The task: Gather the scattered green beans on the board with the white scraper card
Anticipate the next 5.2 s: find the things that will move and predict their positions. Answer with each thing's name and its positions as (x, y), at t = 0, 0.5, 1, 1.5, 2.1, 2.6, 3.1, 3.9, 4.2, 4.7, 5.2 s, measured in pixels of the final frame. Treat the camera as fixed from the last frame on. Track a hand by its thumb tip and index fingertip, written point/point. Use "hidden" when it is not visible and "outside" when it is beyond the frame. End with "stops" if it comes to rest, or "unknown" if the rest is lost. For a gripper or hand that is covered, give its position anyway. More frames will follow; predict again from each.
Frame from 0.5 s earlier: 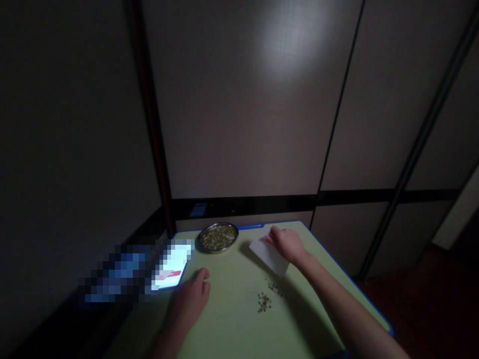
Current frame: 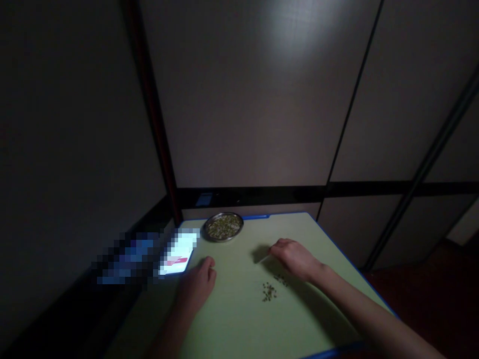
white scraper card: (263, 258) (278, 269) (276, 262) (281, 271) (273, 270) (289, 288) (283, 289) (281, 295) (285, 288) (278, 283) (264, 280)
scattered green beans: (272, 289) (272, 289) (272, 289) (272, 289) (270, 292) (269, 292) (267, 292) (266, 290) (267, 291) (267, 294) (266, 297)
right hand: (280, 259)/(271, 259) (287, 269)/(280, 272) (288, 262)/(282, 263) (291, 269)/(284, 272) (281, 259)/(276, 256) (294, 269)/(293, 272) (289, 269)/(288, 272) (288, 275)/(287, 278) (291, 268)/(291, 271) (284, 264)/(284, 267) (270, 263)/(270, 266)

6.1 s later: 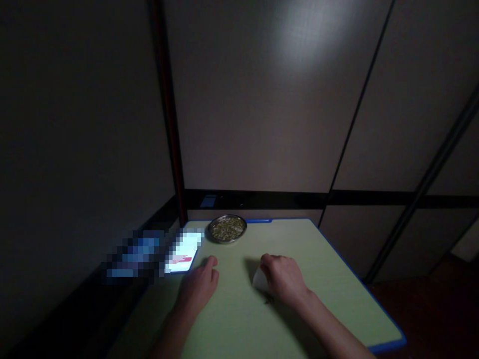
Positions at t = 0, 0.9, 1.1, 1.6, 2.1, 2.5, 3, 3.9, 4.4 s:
white scraper card: (260, 280) (277, 301) (283, 296) (287, 302) (289, 307) (293, 313) (288, 311) (277, 309) (270, 307)
scattered green beans: (268, 301) (271, 310) (272, 303) (272, 297) (274, 297) (275, 298) (273, 297) (270, 290) (271, 326)
right hand: (267, 267)/(267, 269) (281, 291)/(282, 294) (288, 284)/(290, 289) (291, 286)/(293, 291) (294, 289)/(297, 294) (297, 294)/(298, 299) (291, 291)/(293, 296) (281, 293)/(284, 297) (272, 291)/(276, 295)

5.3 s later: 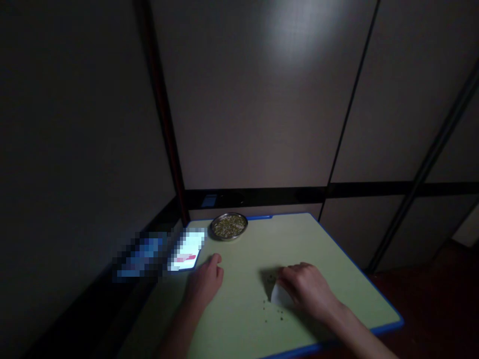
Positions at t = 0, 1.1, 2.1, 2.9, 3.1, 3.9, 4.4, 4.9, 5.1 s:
white scraper card: (280, 295) (287, 309) (280, 298) (264, 308) (269, 317) (274, 326) (276, 332) stops
scattered green beans: (270, 289) (275, 285) (270, 305) (273, 312) (276, 320) (285, 330) (283, 278) stops
right hand: (285, 282)/(287, 286) (291, 294)/(294, 299) (283, 279)/(284, 285) (261, 296)/(267, 295) (262, 304)/(268, 299) (259, 313)/(268, 301) stops

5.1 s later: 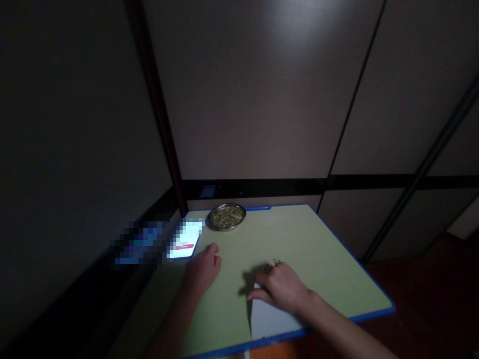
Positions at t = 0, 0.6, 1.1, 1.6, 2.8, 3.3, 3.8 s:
white scraper card: (269, 318) (307, 277) (308, 268) (282, 268) (250, 280) (217, 247) (206, 258)
scattered green beans: (276, 262) (276, 262) (276, 262) (267, 274) hidden (253, 279) (253, 279)
left hand: (214, 257)/(217, 253) (214, 256)/(217, 253) (213, 256)/(217, 253) (213, 257)/(217, 253) (226, 244)/(232, 238) (209, 246)/(203, 237) (194, 263)/(202, 248)
right hand: (249, 299)/(261, 288) (294, 250)/(302, 254) (308, 241)/(306, 244) (283, 242)/(284, 243) (262, 261)/(267, 267) (292, 249)/(286, 230) (304, 259)/(297, 250)

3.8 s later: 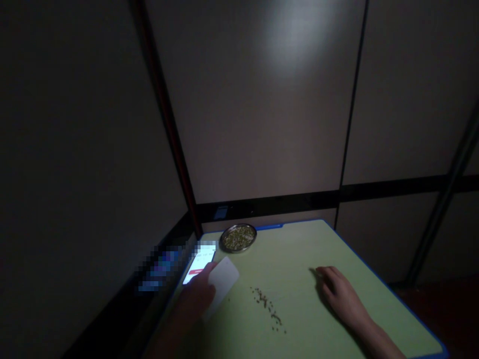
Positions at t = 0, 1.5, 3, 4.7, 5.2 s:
white scraper card: (221, 283) (236, 289) (246, 288) hidden (237, 323)
left hand: (208, 288)/(217, 272) (223, 287)/(234, 276) (238, 289)/(243, 281) unknown
right hand: (324, 284)/(316, 272) (325, 283)/(319, 282) stops

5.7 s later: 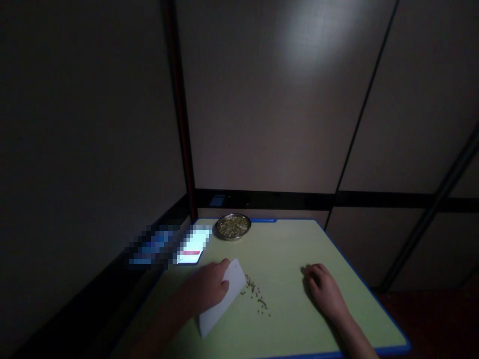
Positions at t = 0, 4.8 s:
left hand: (225, 283)/(230, 267) (229, 293)/(232, 272)

